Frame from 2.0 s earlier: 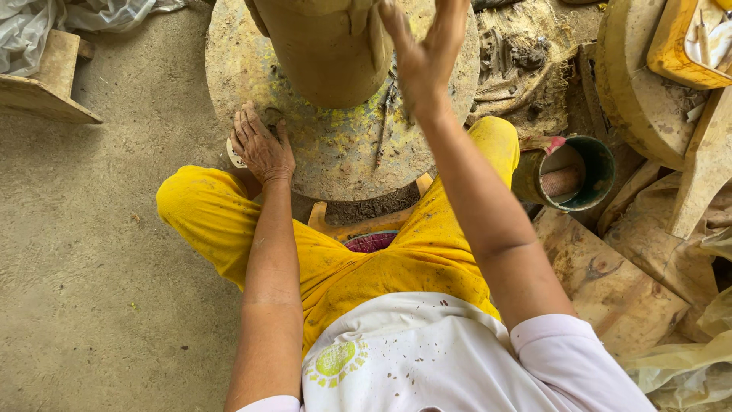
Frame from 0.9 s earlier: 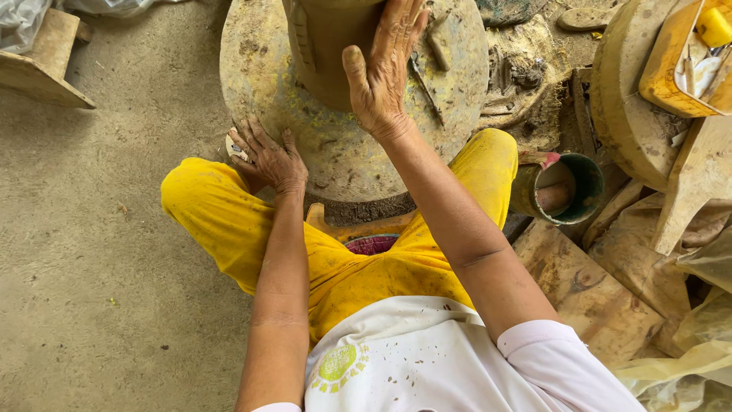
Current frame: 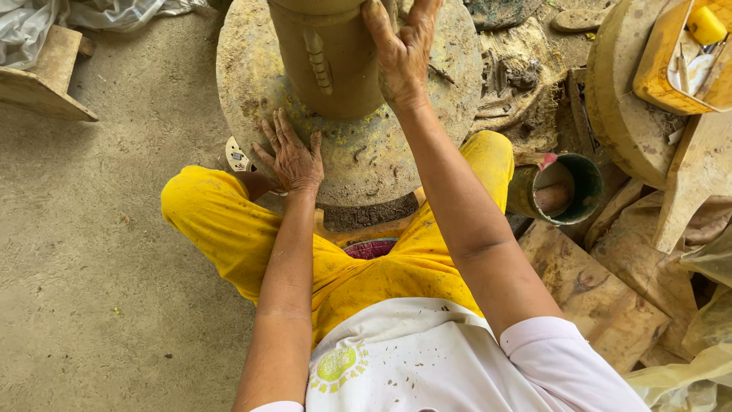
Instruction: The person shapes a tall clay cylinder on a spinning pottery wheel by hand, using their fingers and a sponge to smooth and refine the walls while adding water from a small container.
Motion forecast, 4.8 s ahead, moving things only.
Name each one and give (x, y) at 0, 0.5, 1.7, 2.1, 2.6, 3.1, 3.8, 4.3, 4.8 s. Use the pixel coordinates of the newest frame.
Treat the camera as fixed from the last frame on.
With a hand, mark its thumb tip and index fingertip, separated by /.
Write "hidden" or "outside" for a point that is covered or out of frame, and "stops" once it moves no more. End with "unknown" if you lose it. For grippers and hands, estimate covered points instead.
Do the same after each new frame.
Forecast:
round clay-stained pottery wheel: (349, 82) (350, 75) (360, 69) (356, 74) (348, 79) stops
tall clay cylinder: (332, 51) (346, 28) (346, 28) (346, 28) (324, 41) (318, 40) (318, 41) (317, 43) (330, 53)
left hand: (319, 131)/(280, 112) (319, 130)/(279, 107) (312, 139)/(275, 119) (330, 131)/(281, 104) (338, 136)/(293, 104) (342, 135)/(295, 105) (344, 134)/(296, 105) (341, 134)/(296, 104) (336, 132)/(293, 104)
right hand: (371, 12)/outside (424, 36)/(451, 4) (560, 146)/(553, 152) (396, 72)/(425, 9) (330, 68)/(380, 3) (318, 82)/(364, 15) (326, 76)/(373, 1) (356, 61)/(384, 2) (476, 118)/(463, 66)

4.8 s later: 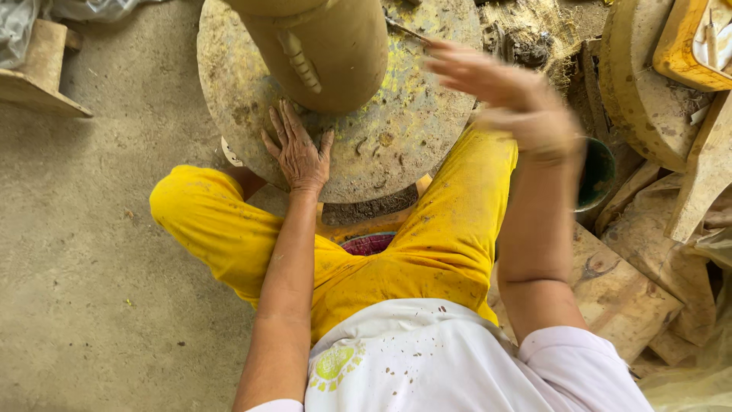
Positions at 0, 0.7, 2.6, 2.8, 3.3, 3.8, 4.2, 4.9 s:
left hand: (332, 129)/(287, 103) (452, 175)/(460, 170) (329, 163)/(279, 126) (334, 164)/(283, 129) (347, 166)/(294, 138) (365, 180)/(311, 145) (376, 189)/(329, 149) (391, 200)/(359, 150)
right hand: (473, 118)/(456, 64) (493, 88)/(485, 78) outside (352, 10)/outside (344, 13)/outside (351, 5)/outside (349, 12)/outside (354, 41)/outside

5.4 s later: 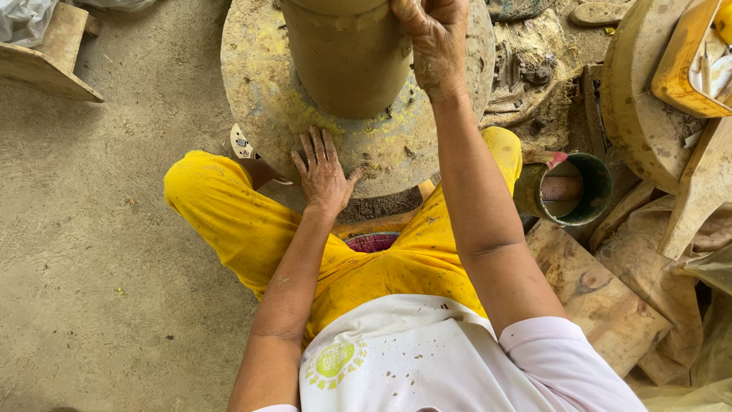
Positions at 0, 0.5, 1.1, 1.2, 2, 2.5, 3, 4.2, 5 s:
tall clay cylinder: (345, 53) (347, 52) (347, 53) (344, 51) (343, 48) (337, 45) (331, 42) (352, 38) (352, 38)
left hand: (363, 171)/(322, 131) (370, 180)/(340, 136) (374, 179)/(342, 137) (375, 178)/(343, 136) (378, 175)/(345, 134) (378, 177)/(344, 135) (380, 176)/(345, 135) (335, 155)/(306, 129) (318, 135)/(291, 116)
right hand: (396, 6)/outside (411, 9)/outside (389, 12)/outside (388, 9)/outside (379, 22)/outside (368, 44)/outside (347, 68)/(401, 8) (528, 191)/(529, 186) (419, 31)/outside

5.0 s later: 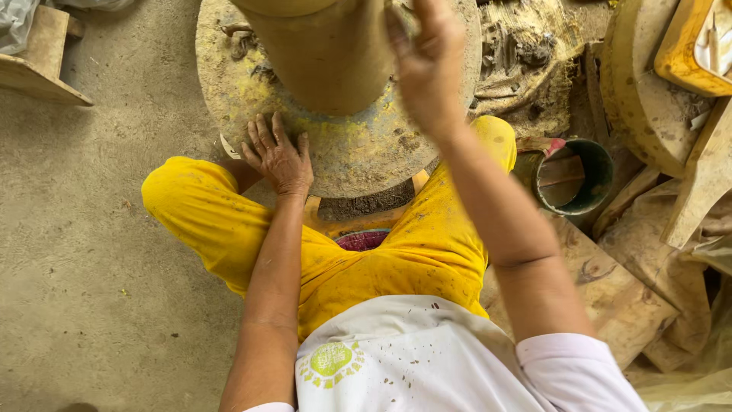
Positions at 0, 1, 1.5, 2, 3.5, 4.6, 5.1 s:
small muddy sponge: (403, 25) (387, 16) (380, 12) (396, 19) hidden hidden hidden
left hand: (302, 131)/(272, 113) (309, 133)/(273, 116) (309, 133)/(273, 114) (310, 133)/(273, 116) (333, 139)/(296, 121) (387, 157)/(358, 128) (360, 155)/(337, 126)

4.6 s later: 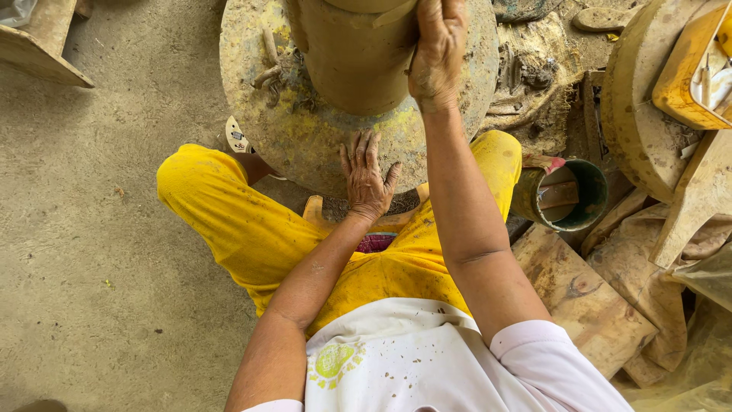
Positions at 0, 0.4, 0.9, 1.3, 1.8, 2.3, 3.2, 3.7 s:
left hand: (401, 163)/(375, 132) (374, 158)/(354, 127) (379, 158)/(357, 131) (393, 163)/(372, 134) (293, 133)/(264, 117) (322, 134)/(293, 114) (314, 132)/(282, 117) (326, 139)/(294, 120)
right hand: (423, 1)/outside (418, 6)/outside (394, 18)/outside outside (392, 17)/outside outside outside (390, 12)/outside

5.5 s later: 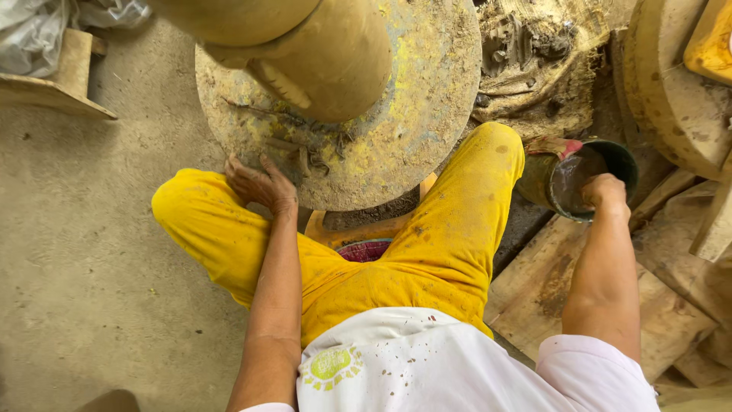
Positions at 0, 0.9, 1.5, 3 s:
tall clay cylinder: (303, 48) (303, 48) (304, 70) (314, 69)
small muddy sponge: hidden (420, 27) (351, 36) (380, 26)
left hand: (266, 153)/(230, 158) (296, 152)/(264, 144) (298, 150)/(266, 139) (303, 149)/(269, 140)
right hand: (585, 192)/(588, 182) (371, 51)/outside (310, 44)/outside (339, 39)/outside

